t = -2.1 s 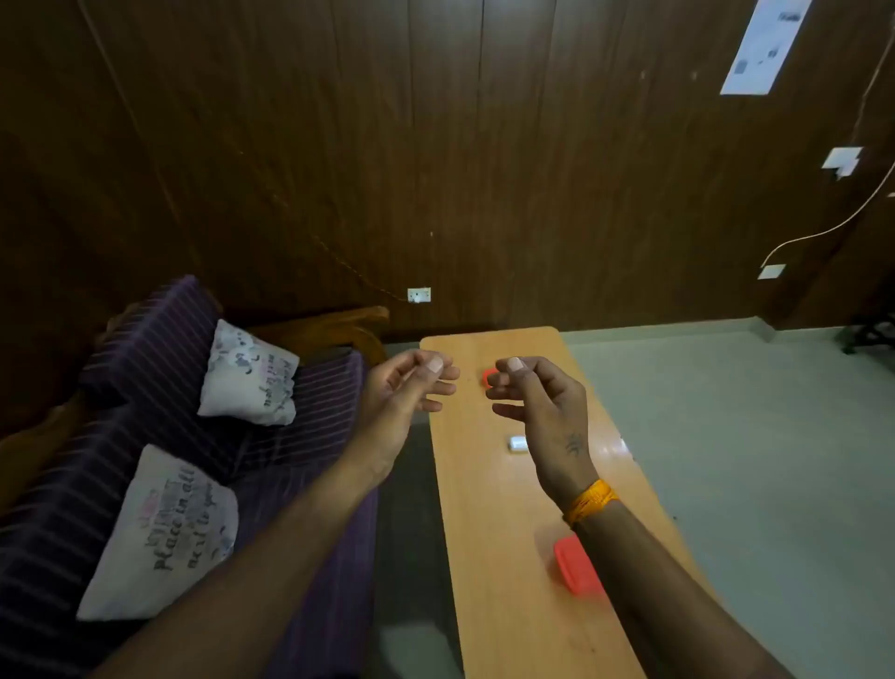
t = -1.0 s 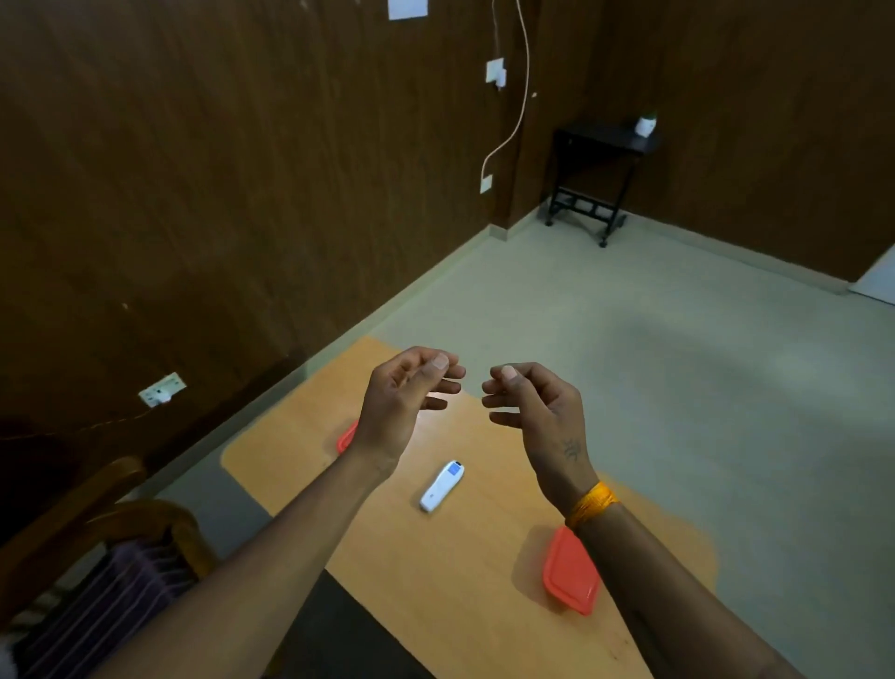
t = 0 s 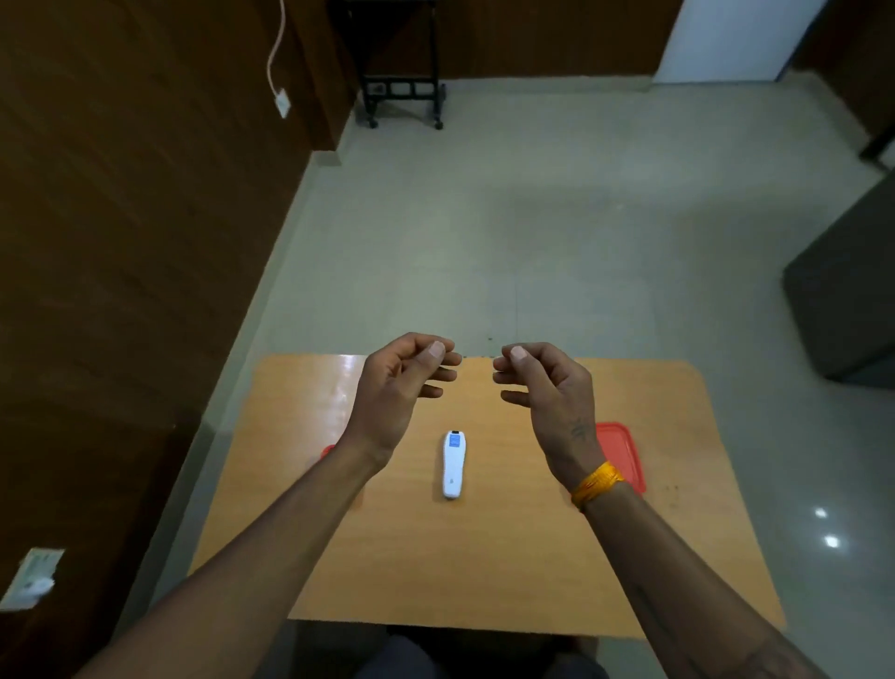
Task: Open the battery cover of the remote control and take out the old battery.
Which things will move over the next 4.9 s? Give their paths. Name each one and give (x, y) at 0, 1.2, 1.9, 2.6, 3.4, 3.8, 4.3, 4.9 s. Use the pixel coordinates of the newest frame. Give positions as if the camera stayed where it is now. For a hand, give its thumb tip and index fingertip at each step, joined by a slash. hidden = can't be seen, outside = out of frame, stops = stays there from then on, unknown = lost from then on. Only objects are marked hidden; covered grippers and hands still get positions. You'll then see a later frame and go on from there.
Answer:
white remote control: (453, 463) (453, 463) (453, 468) (455, 510) (468, 532) (460, 535) (458, 535) (457, 526)
white battery cover: (452, 480) (452, 480) (453, 486) (457, 533) (470, 558) (467, 560) (470, 552) (493, 537)
left hand: (431, 346)/(446, 350) (427, 456)/(433, 455) (446, 478)/(447, 474) (452, 517)/(455, 515) (465, 538)/(465, 533) (456, 530)/(457, 528) (457, 526)/(457, 529) (457, 521)/(450, 516)
right hand: (521, 352)/(505, 358) (482, 463)/(477, 463) (458, 480)/(461, 480) (459, 526)/(456, 525) (472, 538)/(469, 539) (469, 543)/(475, 543) (464, 553)/(474, 546) (484, 536)/(503, 533)

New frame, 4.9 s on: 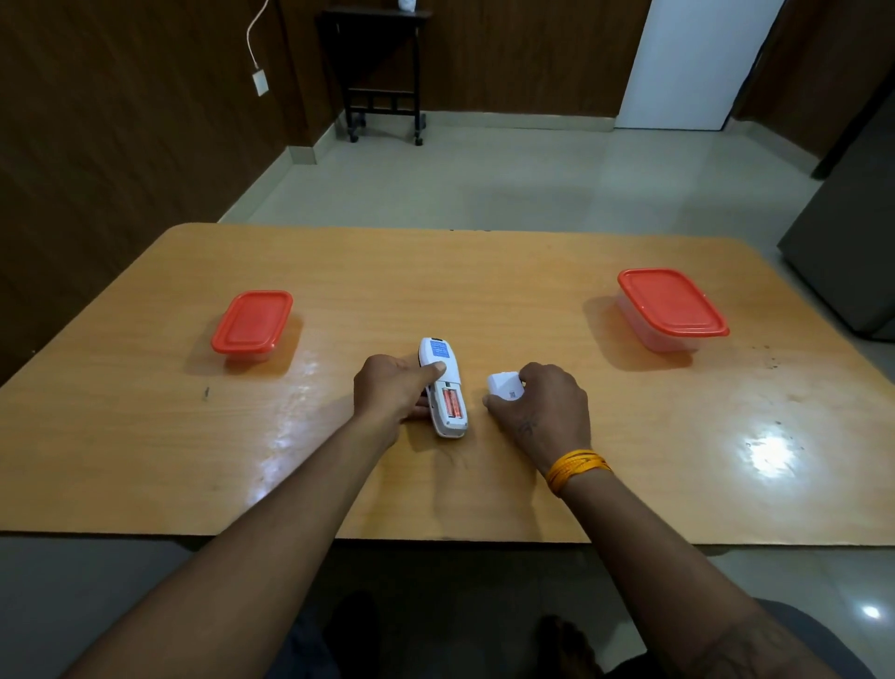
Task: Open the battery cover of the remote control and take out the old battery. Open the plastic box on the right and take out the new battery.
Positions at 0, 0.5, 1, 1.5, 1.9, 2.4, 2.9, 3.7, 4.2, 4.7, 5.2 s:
red battery: (449, 403) (441, 407) (441, 407) (440, 411) hidden hidden hidden hidden hidden (416, 372) (490, 401)
red battery: (456, 402) (449, 408) (449, 408) (449, 408) (449, 408) hidden hidden hidden hidden (492, 391) (584, 428)
left hand: (443, 369)/(431, 373) (428, 378)/(425, 375) (437, 400)/(439, 392) (435, 393)/(438, 385) (447, 405)/(446, 389) (447, 402)/(438, 388) (429, 387)/(428, 368) (420, 387)/(434, 380) (418, 384)/(428, 370) (448, 388)/(433, 386) (565, 430)/(554, 432)
right hand: (490, 389)/(520, 391) (494, 377)/(512, 369) (450, 394)/(455, 400) (454, 392)/(458, 399) (459, 398)/(457, 399) (458, 396)/(456, 394) (445, 399)/(446, 386) (447, 411)/(440, 400) (435, 413)/(430, 408) (502, 390)/(500, 397) (581, 428)/(585, 441)

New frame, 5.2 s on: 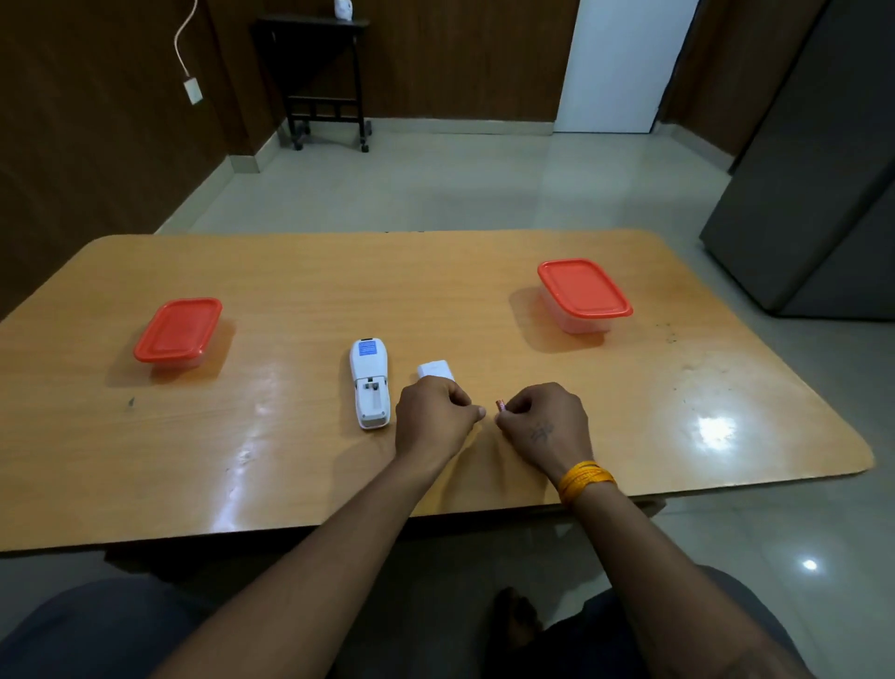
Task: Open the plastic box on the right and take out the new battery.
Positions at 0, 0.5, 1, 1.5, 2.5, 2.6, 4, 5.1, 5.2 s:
red battery: (413, 388) (479, 407) hidden hidden hidden hidden (474, 429) (479, 416) (481, 415)
large clear plastic box: (578, 312) (578, 312) (578, 312) (578, 312) (521, 358) (521, 358) (522, 315) (531, 327) (531, 327)
large red lid: (585, 287) (585, 287) (585, 287) (585, 287) (537, 328) (538, 327) (612, 360) (600, 368) (600, 368)
left hand: (484, 409)/(474, 412) (481, 402)/(473, 404) (514, 365)/(499, 353) (588, 329)/(551, 302) (551, 365)/(484, 310) (552, 364)/(486, 313) (535, 357)/(465, 319) (496, 408)/(477, 419) (491, 411)/(474, 419)
right hand: (499, 407)/(504, 418) (493, 401)/(504, 416) (549, 370)/(557, 372) (623, 338)/(634, 290) (550, 359)/(551, 336) (548, 359)/(548, 341) (661, 345)/(660, 345) (495, 410)/(514, 417) (495, 414)/(514, 425)

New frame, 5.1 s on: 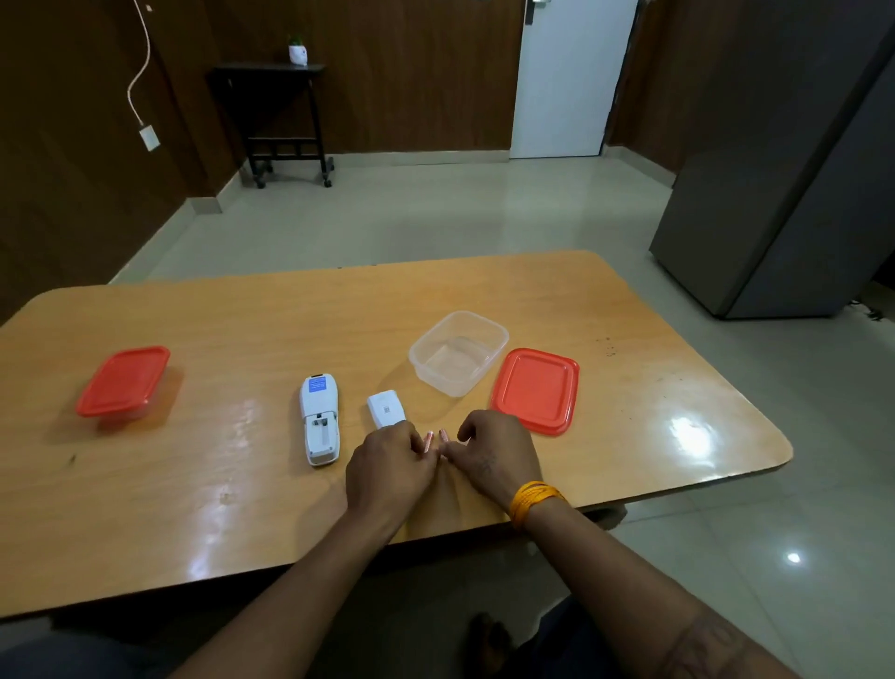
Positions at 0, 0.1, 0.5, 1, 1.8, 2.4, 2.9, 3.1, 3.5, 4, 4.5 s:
red battery: (428, 442) (431, 441) (428, 407) (435, 389) (445, 364) (445, 364) (445, 364) (445, 364) (445, 364) hidden hidden
red battery: (445, 438) (443, 438) (458, 396) (466, 350) (480, 355) (480, 355) (480, 355) (480, 355) hidden hidden hidden
large red lid: (536, 389) (536, 389) (536, 389) (536, 389) (540, 388) (557, 388) (513, 335) (489, 335) (468, 323) (457, 345) (455, 339)
left hand: (440, 434)/(424, 446) (436, 437)/(421, 446) (427, 413)/(419, 427) (439, 354)/(438, 352) (530, 414)/(516, 381) (525, 391)/(522, 382) (463, 310)/(475, 337) (448, 323)/(445, 331) (426, 330)/(425, 326) (421, 342)/(419, 342) (439, 313)/(420, 341)
right hand: (441, 435)/(461, 441) (441, 440)/(461, 449) (458, 398)/(470, 409) (474, 346)/(486, 343) (553, 383)/(570, 382) (589, 397)/(581, 398) (557, 359)/(558, 347) (534, 351)/(532, 337) (511, 322)/(501, 342) (473, 357)/(494, 361) (481, 353)/(485, 358)

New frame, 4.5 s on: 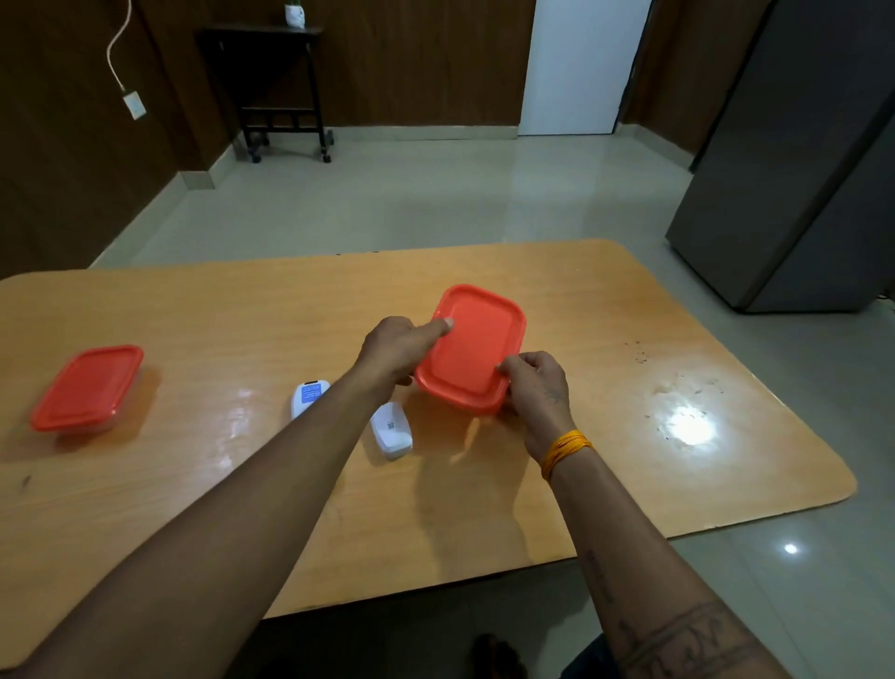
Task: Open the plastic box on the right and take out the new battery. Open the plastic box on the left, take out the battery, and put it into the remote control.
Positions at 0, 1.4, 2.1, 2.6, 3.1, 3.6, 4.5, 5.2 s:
large clear plastic box: (464, 381) (469, 431) (527, 374) (598, 289) (599, 262) (587, 247) stops
large red lid: (470, 347) (465, 406) (520, 347) (591, 273) (594, 242) (589, 230) stops
left hand: (452, 316)/(428, 347) (440, 320)/(435, 383) (493, 363)/(485, 381) (590, 290)/(577, 285) (599, 250)/(583, 251) (593, 243)/(571, 240) (307, 348)/(323, 339) (34, 426)/(9, 417)
right hand: (499, 363)/(503, 367) (505, 325)/(494, 382) (576, 372)/(576, 357) (639, 285)/(647, 276) (634, 248)/(634, 240) (640, 259)/(653, 253) (382, 352)/(368, 353) (107, 435)/(107, 403)

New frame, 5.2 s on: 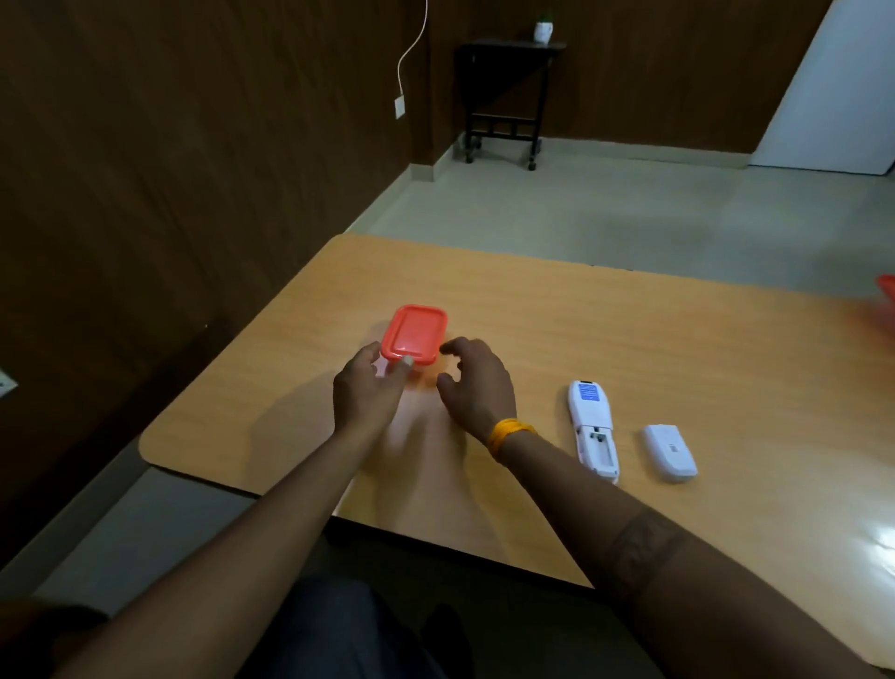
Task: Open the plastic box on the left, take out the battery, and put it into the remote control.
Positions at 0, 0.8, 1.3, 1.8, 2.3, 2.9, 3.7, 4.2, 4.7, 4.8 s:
small clear plastic box: (414, 356) (417, 387) (415, 396) (411, 396) (391, 385) stops
small red lid: (414, 333) (424, 367) (419, 370) (435, 362) (479, 369) (448, 401) (464, 399) stops
blue battery: hidden hidden hidden (435, 396) (416, 375) (414, 374) (425, 365) (434, 358) (623, 426) (633, 429)
blue battery: hidden hidden hidden (421, 389) (397, 370) (404, 397) stops
left hand: (407, 356)/(382, 343) (447, 396)/(395, 354) (445, 410)/(410, 373) (441, 415)/(396, 373) (402, 410)/(347, 396) (399, 413)/(324, 383) (397, 411)/(326, 379) (422, 409)/(374, 366) (607, 490)/(571, 442) (618, 493)/(580, 438)
right hand: (443, 377)/(442, 351) (436, 385)/(440, 368) (441, 375)/(438, 377) (447, 380)/(447, 365) (491, 362)/(508, 345) (434, 373)/(441, 360) (389, 370)/(389, 365) (433, 364)/(437, 361) (619, 427)/(616, 419) (626, 433)/(622, 422)

